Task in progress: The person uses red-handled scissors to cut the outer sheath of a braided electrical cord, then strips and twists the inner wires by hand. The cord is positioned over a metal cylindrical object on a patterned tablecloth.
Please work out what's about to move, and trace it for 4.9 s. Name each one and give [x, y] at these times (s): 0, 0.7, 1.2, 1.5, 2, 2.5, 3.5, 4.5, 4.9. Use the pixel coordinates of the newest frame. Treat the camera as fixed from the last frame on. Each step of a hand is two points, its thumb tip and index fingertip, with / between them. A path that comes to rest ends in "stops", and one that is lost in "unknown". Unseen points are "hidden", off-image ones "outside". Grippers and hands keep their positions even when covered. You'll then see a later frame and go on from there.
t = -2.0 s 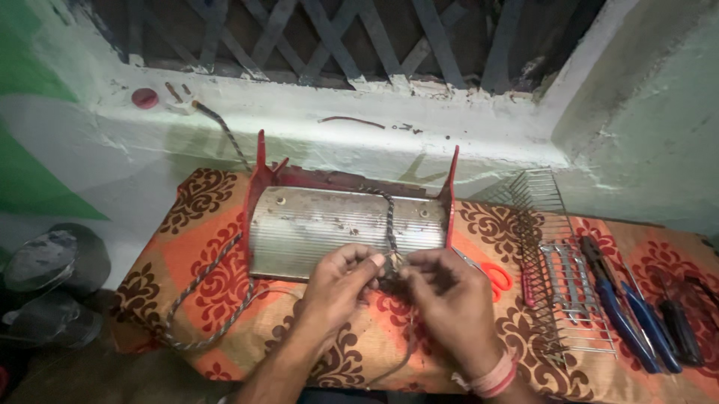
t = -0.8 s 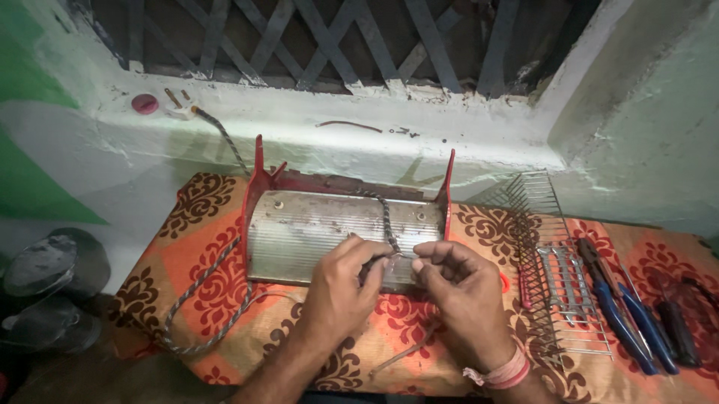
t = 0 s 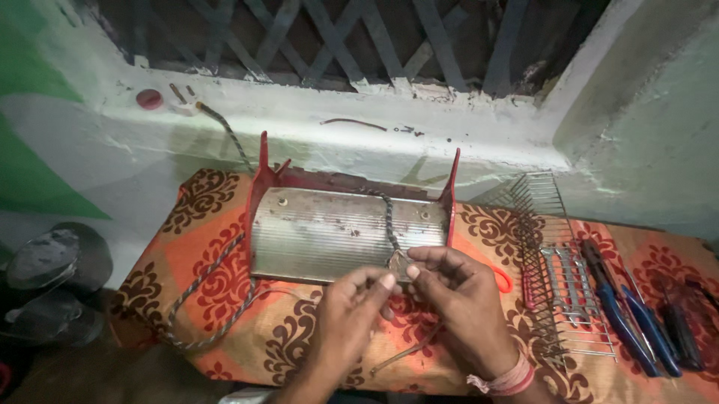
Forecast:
longer brown wire piece: [427, 339] [418, 336] [418, 336] [418, 343] [414, 341] [417, 349] [406, 346] [404, 325] [407, 334]
left hand: [390, 282]/[398, 284] [387, 272]/[391, 265] [417, 318]/[416, 316] [417, 314]/[418, 310] [406, 300]/[414, 301] [412, 352]/[416, 329] [365, 364]/[363, 337] [356, 320]/[356, 313] [360, 327]/[359, 314]
right hand: [419, 273]/[412, 258] [412, 281]/[405, 263] [418, 282]/[410, 259] [444, 285]/[429, 274] [422, 343]/[420, 328] [430, 343]/[428, 321] [448, 322]/[448, 304] [447, 274]/[447, 264] [369, 127]/[365, 118]

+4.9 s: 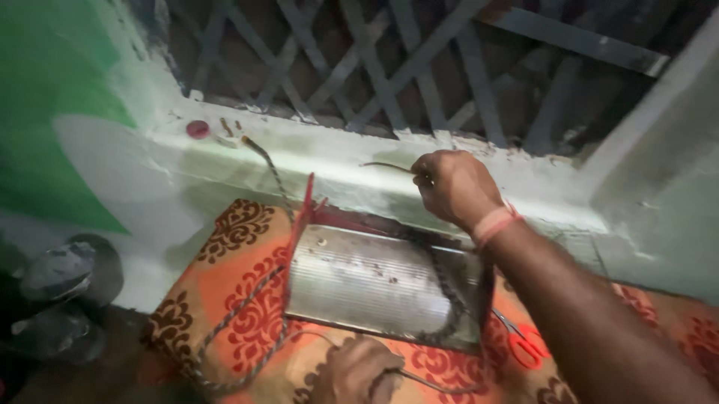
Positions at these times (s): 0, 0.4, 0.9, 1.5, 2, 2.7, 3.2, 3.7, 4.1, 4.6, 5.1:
longer brown wire piece: [440, 388] [413, 373] [449, 384] [462, 389] stops
short brown wire piece: [393, 166] [376, 160] [401, 177] [473, 344] [477, 347] [469, 349] [495, 355] [498, 366] [512, 297] [503, 288] [501, 288]
left hand: [394, 377]/[395, 362] [388, 372]/[386, 360] [391, 364]/[394, 351] [456, 337]/[460, 324] [449, 361]/[449, 347] [431, 365]/[435, 349] [429, 369]/[428, 355] [467, 326]/[456, 320] [457, 324]/[452, 316] [456, 327]/[458, 320] [462, 317]/[457, 315]
right hand: [418, 178]/[414, 169] [404, 167]/[399, 165] [425, 196]/[420, 184] [517, 364]/[513, 353] [513, 352]/[512, 335] [518, 344]/[517, 334] [528, 346]/[523, 333] [519, 352]/[516, 333] [522, 282]/[523, 266] [509, 273]/[508, 258] [510, 274]/[510, 259]

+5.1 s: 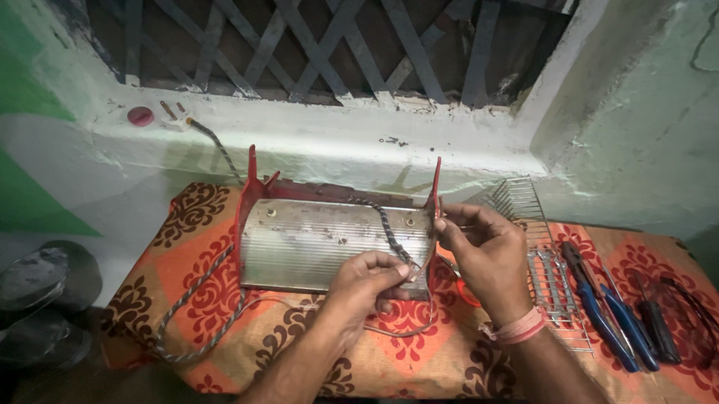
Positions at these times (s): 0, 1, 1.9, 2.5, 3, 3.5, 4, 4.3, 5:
short brown wire piece: [435, 238] [425, 241] [423, 237] [401, 238] stops
left hand: [405, 271]/[402, 270] [398, 265]/[398, 267] [408, 277]/[398, 269] [405, 281]/[391, 256] stops
right hand: [441, 224]/[442, 210] [433, 218]/[433, 207] [427, 219]/[430, 208] [396, 220]/[403, 211] [391, 223]/[393, 217] [382, 211]/[391, 206] [379, 209]/[388, 210] stops

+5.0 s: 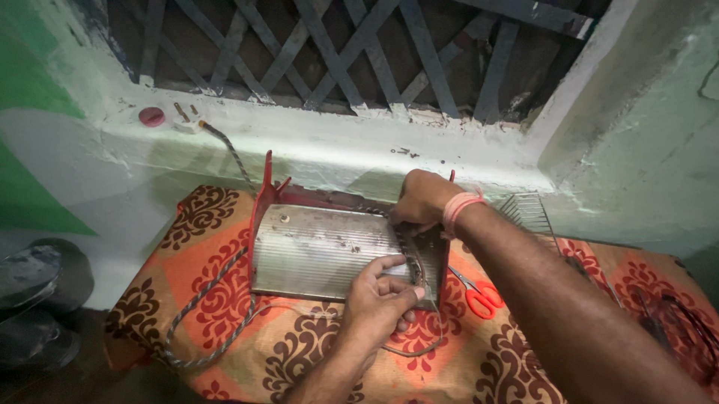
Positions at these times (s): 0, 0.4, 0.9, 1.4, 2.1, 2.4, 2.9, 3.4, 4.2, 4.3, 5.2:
left hand: [421, 293]/[404, 261] [420, 294]/[403, 261] [421, 292]/[403, 261] [420, 293]/[403, 262] [417, 295]/[404, 263] [416, 297]/[402, 263] [416, 297]/[404, 262] [415, 297]/[401, 263] [415, 294]/[400, 261] [415, 291]/[400, 257] [399, 280]/[397, 255]
right hand: [393, 220]/[407, 225] [394, 219]/[400, 218] [394, 224]/[398, 221] [394, 225]/[398, 222] [394, 221]/[400, 219] [396, 222]/[401, 219] [396, 225]/[400, 216] [398, 222]/[401, 217] [392, 216]/[396, 207] [395, 208]/[399, 198] [414, 260]/[421, 259]

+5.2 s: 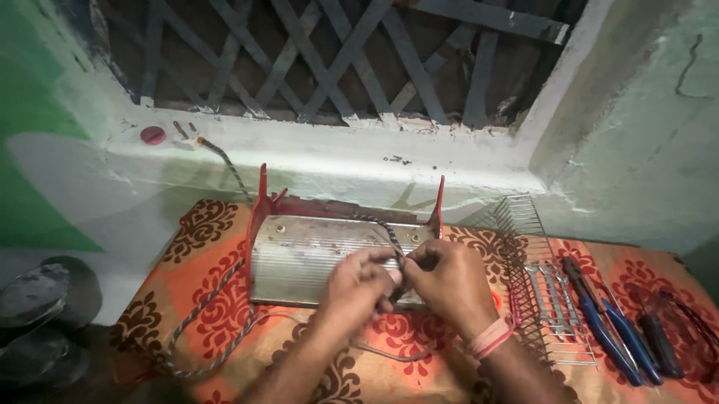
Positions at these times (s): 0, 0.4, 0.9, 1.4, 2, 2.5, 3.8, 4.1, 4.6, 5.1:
braided electrical cord: [398, 247] [396, 240] [388, 240] [385, 245] [389, 251] [389, 254] stops
short brown wire piece: [402, 260] [391, 238] [382, 240] [389, 249] [391, 258] [391, 263] [394, 272] stops
left hand: [394, 283]/[392, 259] [385, 232]/[388, 239] [385, 223]/[382, 239] [377, 225]/[382, 236] [385, 232]/[382, 241] [398, 235]/[390, 231] [397, 237]/[386, 236] [397, 237]/[385, 235] [394, 233]/[387, 233] [391, 235]/[385, 231]
right hand: [407, 262]/[414, 261] [406, 257]/[409, 255] [396, 260]/[398, 256] [395, 268]/[399, 272] [399, 269]/[402, 278] [396, 272]/[400, 280] [407, 318]/[408, 293] [399, 320]/[403, 297] stops

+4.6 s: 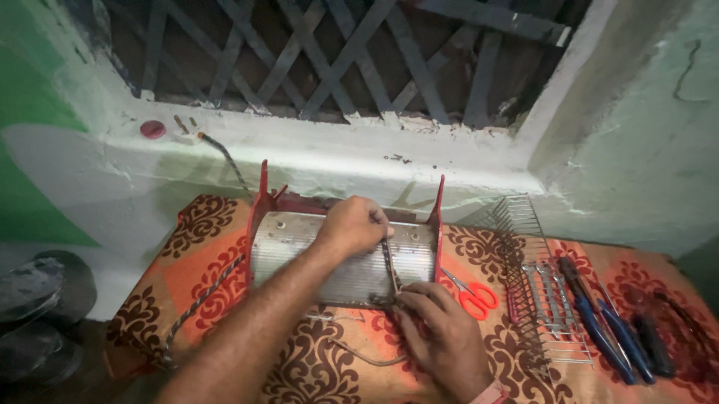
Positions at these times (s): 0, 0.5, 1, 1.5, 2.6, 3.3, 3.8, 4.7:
braided electrical cord: [386, 254] [385, 255] [382, 231] [383, 226] [380, 229] [386, 230] [398, 218] [407, 204]
short brown wire piece: [392, 267] [391, 268] hidden hidden hidden [345, 298] stops
left hand: [393, 231]/[385, 231] [389, 233]/[383, 229] [383, 224]/[375, 217] [374, 231]/[373, 225] [362, 219]/[371, 222] [289, 223]/[288, 205] [238, 204]/[244, 206] [257, 213]/[253, 210]
right hand: [400, 314]/[401, 298] [395, 314]/[404, 297] [388, 248]/[393, 237] [389, 246]/[391, 239] [352, 259]/[353, 248] [371, 224]/[391, 218] [377, 194]/[386, 207] [384, 184]/[393, 200]

